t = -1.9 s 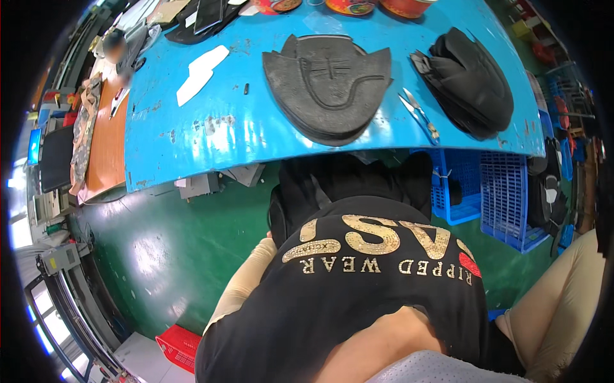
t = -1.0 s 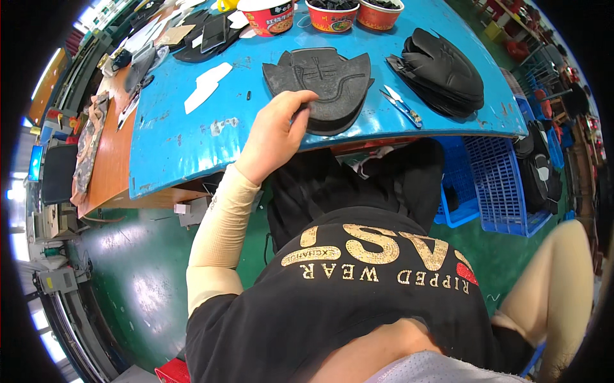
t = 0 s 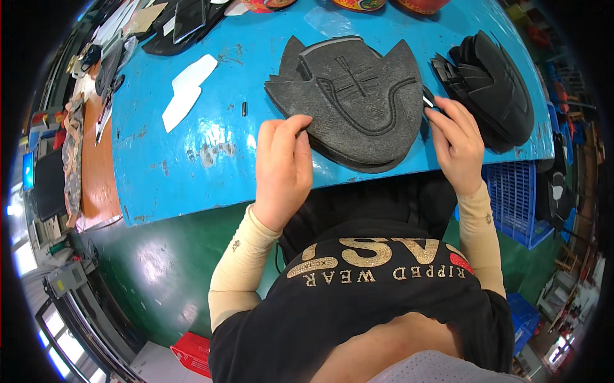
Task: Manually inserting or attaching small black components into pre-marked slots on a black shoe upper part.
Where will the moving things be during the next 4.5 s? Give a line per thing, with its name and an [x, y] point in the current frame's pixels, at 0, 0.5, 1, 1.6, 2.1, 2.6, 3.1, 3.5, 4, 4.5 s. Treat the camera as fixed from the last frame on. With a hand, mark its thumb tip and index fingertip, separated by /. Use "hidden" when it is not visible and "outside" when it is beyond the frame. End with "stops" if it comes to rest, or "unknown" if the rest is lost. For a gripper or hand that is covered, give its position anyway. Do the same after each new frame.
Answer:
black shoe upper: [350, 101] [349, 83] stops
small bunch of black strips: [244, 109] [246, 108] [271, 88] [389, 83] [402, 94] hidden hidden hidden hidden hidden
left hand: [305, 135]/[311, 120] [257, 118]/[251, 106] [269, 95]/[264, 89] [379, 86]/[381, 77] [403, 102]/[401, 93] [385, 170]/[405, 161] [377, 165]/[400, 148] [368, 120]/[377, 108] [369, 126]/[380, 116] [365, 126]/[376, 111]
right hand: [438, 122]/[432, 106] [408, 134]/[411, 110] [413, 135]/[419, 113] [396, 94]/[405, 79] [414, 104]/[426, 93] [415, 87]/[428, 83] [390, 90]/[400, 87] [396, 93]/[396, 88] [391, 93]/[395, 91] [403, 102]/[399, 90]

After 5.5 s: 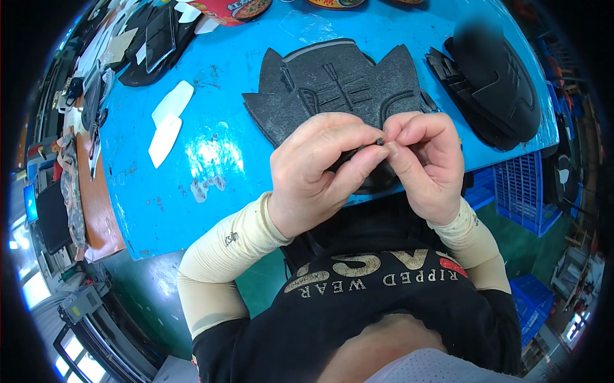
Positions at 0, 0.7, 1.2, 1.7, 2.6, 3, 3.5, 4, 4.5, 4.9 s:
small bunch of black strips: [379, 143] hidden hidden hidden hidden hidden hidden [329, 80] [334, 80] [338, 79]
left hand: [375, 151]/[375, 136] [380, 179]/[394, 165] [376, 194]/[393, 173] [325, 161]/[336, 137] [328, 155]/[331, 136] [322, 153]/[325, 141] [315, 82]/[322, 79] [321, 74]/[333, 69] [222, 55]/[209, 50] [207, 67]/[202, 55]
right hand: [386, 152]/[400, 139] [423, 130]/[449, 121] [367, 106]/[369, 101] [364, 108]/[369, 103] [361, 124]/[353, 117] [349, 131]/[344, 121] [368, 88]/[372, 72] [337, 83]/[348, 65] [345, 77]/[348, 66] [366, 86]/[370, 75]

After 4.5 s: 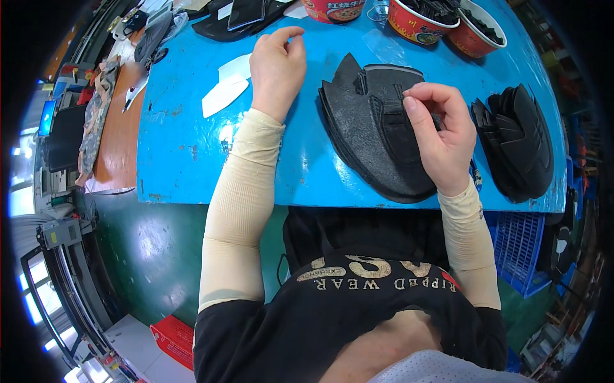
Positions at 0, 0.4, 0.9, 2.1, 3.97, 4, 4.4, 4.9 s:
left hand: [302, 42]/[292, 34] [283, 48]/[281, 36] [399, 103]/[419, 73] [406, 123]/[408, 109] [391, 125]/[411, 109] [392, 126]/[412, 110] [393, 126]/[409, 109] [387, 112]/[400, 90]
right hand: [409, 99]/[413, 91] [423, 111]/[429, 103] [428, 117]/[437, 107] [427, 115]/[434, 107] [428, 112]/[429, 104] [431, 113]/[432, 103] [427, 118]/[426, 114] [404, 114]/[409, 96]

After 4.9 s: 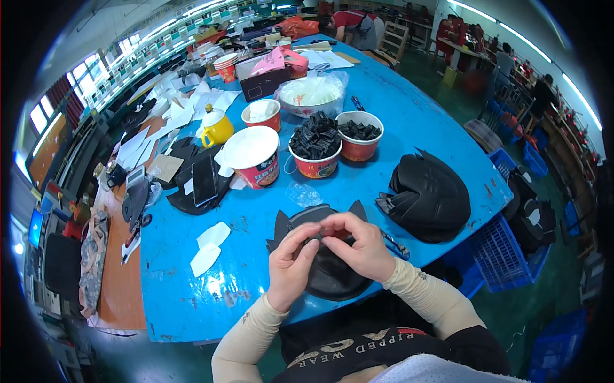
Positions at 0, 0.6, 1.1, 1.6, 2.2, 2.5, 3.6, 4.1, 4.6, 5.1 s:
small bunch of black strips: [317, 236] [318, 244] [319, 251] [328, 248] hidden hidden hidden hidden hidden hidden
left hand: [316, 243]/[319, 224] [321, 256]/[321, 238] [327, 260]/[328, 236] [328, 259]/[325, 242] [299, 249]/[305, 238] [304, 253]/[309, 242] [308, 261]/[318, 242] [308, 258]/[316, 243] [306, 241]/[306, 233] [299, 237]/[301, 227]
right hand: [328, 239]/[327, 225] [319, 251]/[321, 240] [326, 254]/[328, 244] [338, 250]/[346, 241] [337, 229]/[339, 222] [333, 231]/[335, 225] [345, 234]/[330, 235] [353, 230]/[335, 234] [515, 276]/[519, 295] [539, 271]/[544, 290]

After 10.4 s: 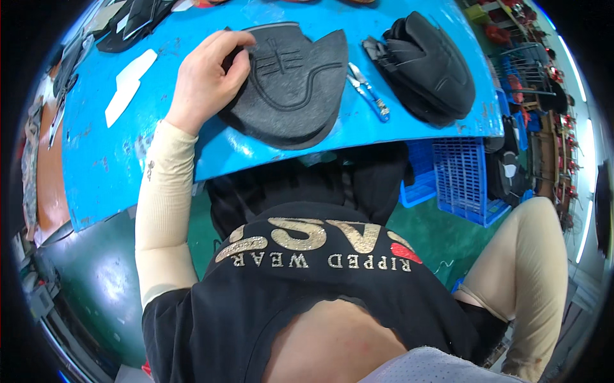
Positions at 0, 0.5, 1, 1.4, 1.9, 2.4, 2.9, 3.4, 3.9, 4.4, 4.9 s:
black shoe upper: [280, 81] [280, 81] [280, 81] [280, 81] [283, 77] [286, 74] [281, 72] [390, 29] [431, 55] [423, 29] [423, 29]
small bunch of black strips: hidden hidden [318, 48] [285, 48] [248, 51] [255, 44] [254, 47] [217, 44] [264, 49] [286, 56] [290, 61]
left hand: [243, 53]/[250, 42] [268, 61]/[278, 43] [305, 52]/[313, 35] [251, 38]/[247, 25] [242, 44]/[239, 35] [246, 39]/[246, 31] [245, 43]/[246, 35] [208, 43]/[210, 29] [262, 51]/[265, 32] [280, 57]/[286, 38] [292, 72]/[292, 51]

